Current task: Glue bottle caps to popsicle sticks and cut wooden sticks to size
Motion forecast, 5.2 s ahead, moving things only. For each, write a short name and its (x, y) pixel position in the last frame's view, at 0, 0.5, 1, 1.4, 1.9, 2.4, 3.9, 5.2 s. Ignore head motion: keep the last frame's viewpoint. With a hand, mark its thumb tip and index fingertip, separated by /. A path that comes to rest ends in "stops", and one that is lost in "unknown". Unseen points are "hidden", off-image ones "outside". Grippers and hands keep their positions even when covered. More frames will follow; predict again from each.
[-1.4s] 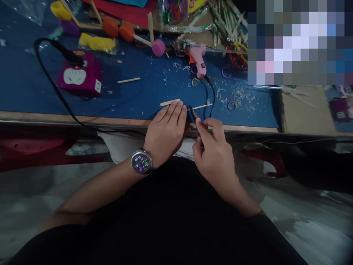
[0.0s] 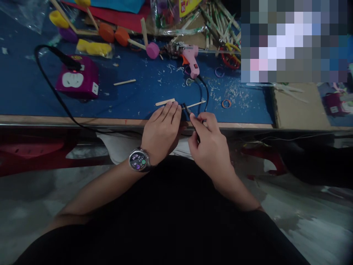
red and black utility knife: (192, 121) (191, 121) (194, 125) (192, 122) (228, 109) (230, 107) (225, 103) (225, 103)
long thin wooden stick: (193, 105) (193, 106) (194, 108) (193, 106) (189, 108) (185, 108) (194, 135) (189, 86)
left hand: (182, 124)/(183, 106) (182, 124)/(183, 108) (182, 124)/(183, 108) (182, 124)/(183, 109) (183, 127)/(184, 108) (177, 114)/(180, 108) (188, 134)/(187, 141) (187, 85)/(180, 99)
right hand: (196, 134)/(188, 116) (196, 133)/(188, 115) (198, 142)/(190, 122) (196, 133)/(187, 116) (226, 116)/(225, 98) (228, 112)/(228, 96) (198, 137)/(195, 138) (193, 84)/(196, 97)

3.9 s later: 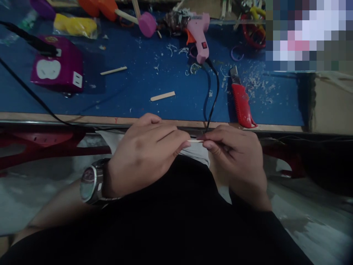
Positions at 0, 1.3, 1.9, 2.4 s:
long thin wooden stick: (195, 141) (192, 73) (188, 85) (189, 74)
left hand: (187, 141)/(186, 148) (189, 73)/(180, 92) (185, 82)/(177, 99) (186, 81)/(179, 94)
right hand: (201, 144)/(197, 144) (197, 71)/(201, 90) (195, 83)/(195, 98) (198, 67)/(198, 84)

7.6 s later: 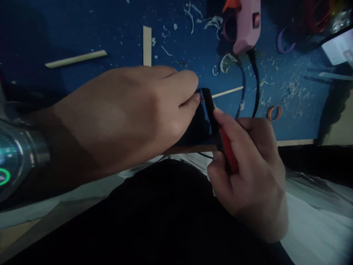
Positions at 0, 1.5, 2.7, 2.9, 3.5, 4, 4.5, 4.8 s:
red and black utility knife: (222, 138) (220, 144) (218, 142) (220, 148) (229, 152) (222, 146) (222, 142) (224, 141)
long thin wooden stick: (215, 96) (217, 101) (217, 104) (216, 104) (210, 104) (216, 99) (218, 98) (220, 98)
left hand: (178, 113)/(179, 110) (181, 122)/(183, 113) (195, 130)/(184, 116) (189, 123)/(186, 113) (179, 120)/(192, 109) (184, 120)/(173, 116) (197, 124)/(176, 117) (199, 130)/(180, 115)
right hand: (221, 160)/(209, 110) (220, 160)/(210, 116) (219, 158)/(210, 118) (219, 165)/(213, 124) (226, 168)/(226, 132) (219, 164)/(215, 123) (220, 160)/(215, 119) (223, 160)/(218, 117)

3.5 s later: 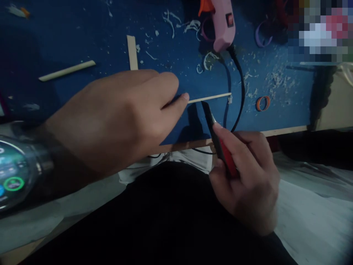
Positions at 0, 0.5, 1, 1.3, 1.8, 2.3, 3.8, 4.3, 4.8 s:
red and black utility knife: (222, 144) (215, 139) (214, 135) (216, 133) (212, 131) (210, 132) (208, 131) (205, 132) (205, 130)
long thin wooden stick: (197, 100) (202, 94) (203, 93) stops
left hand: (169, 117)/(182, 107) (171, 116)/(165, 116) (183, 117)/(168, 116) (184, 123)/(172, 114) (171, 120)/(173, 113) (183, 120)/(174, 106) (188, 126)/(175, 114) (179, 125)/(174, 108) (187, 115)/(178, 108)
right hand: (222, 161)/(216, 124) (215, 158)/(204, 117) (215, 153)/(202, 113) (218, 153)/(205, 111) (213, 151)/(197, 109) (210, 150)/(197, 109) (210, 149)/(197, 108) (209, 148)/(196, 107) (207, 146)/(198, 106)

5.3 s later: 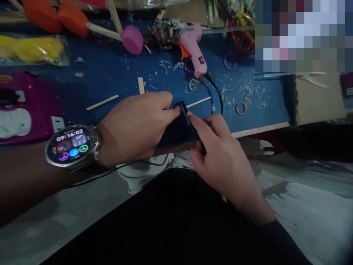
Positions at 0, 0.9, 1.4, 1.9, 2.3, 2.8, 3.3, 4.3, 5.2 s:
red and black utility knife: (195, 131) (193, 126) (250, 103) (241, 80) (244, 77) stops
long thin wooden stick: (191, 105) (193, 106) (183, 110) (181, 111) (177, 100) (173, 101) (180, 107) (183, 123) (186, 132)
left hand: (178, 127)/(173, 119) (172, 120)/(176, 119) (172, 116)/(171, 113) (169, 108)/(164, 114) (163, 100)/(162, 103) (162, 100)/(164, 104) (168, 109)/(169, 118) (170, 124)/(168, 137) (173, 137)/(167, 147)
right hand: (200, 146)/(188, 117) (198, 146)/(188, 115) (250, 113)/(249, 79) (237, 84)/(226, 66) (188, 95)/(187, 101) (184, 97)/(183, 101) (185, 105)/(189, 113) (187, 125)/(198, 129) (191, 132)/(201, 138)

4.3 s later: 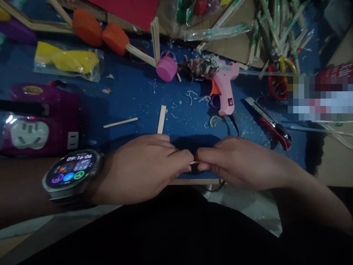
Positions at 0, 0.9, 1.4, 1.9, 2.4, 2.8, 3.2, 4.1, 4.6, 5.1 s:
long thin wooden stick: (195, 163) (195, 173) (195, 175) (195, 176) (195, 178) stops
left hand: (181, 162)/(175, 173) (181, 174)/(171, 182) (183, 177)/(170, 184) (182, 179)/(171, 187) (182, 180)/(171, 187) (182, 179)/(171, 187) (186, 181)/(173, 189) (185, 183)/(173, 191) (184, 186)/(175, 194) (182, 180)/(174, 190)
right hand: (198, 167)/(208, 174) (201, 177)/(209, 183) (201, 180)/(211, 185) (201, 182)/(211, 187) (202, 184)/(209, 189) (202, 183)/(209, 189) (201, 184)/(206, 189) (201, 187)/(205, 191) (201, 191)/(205, 196) (203, 182)/(205, 190)

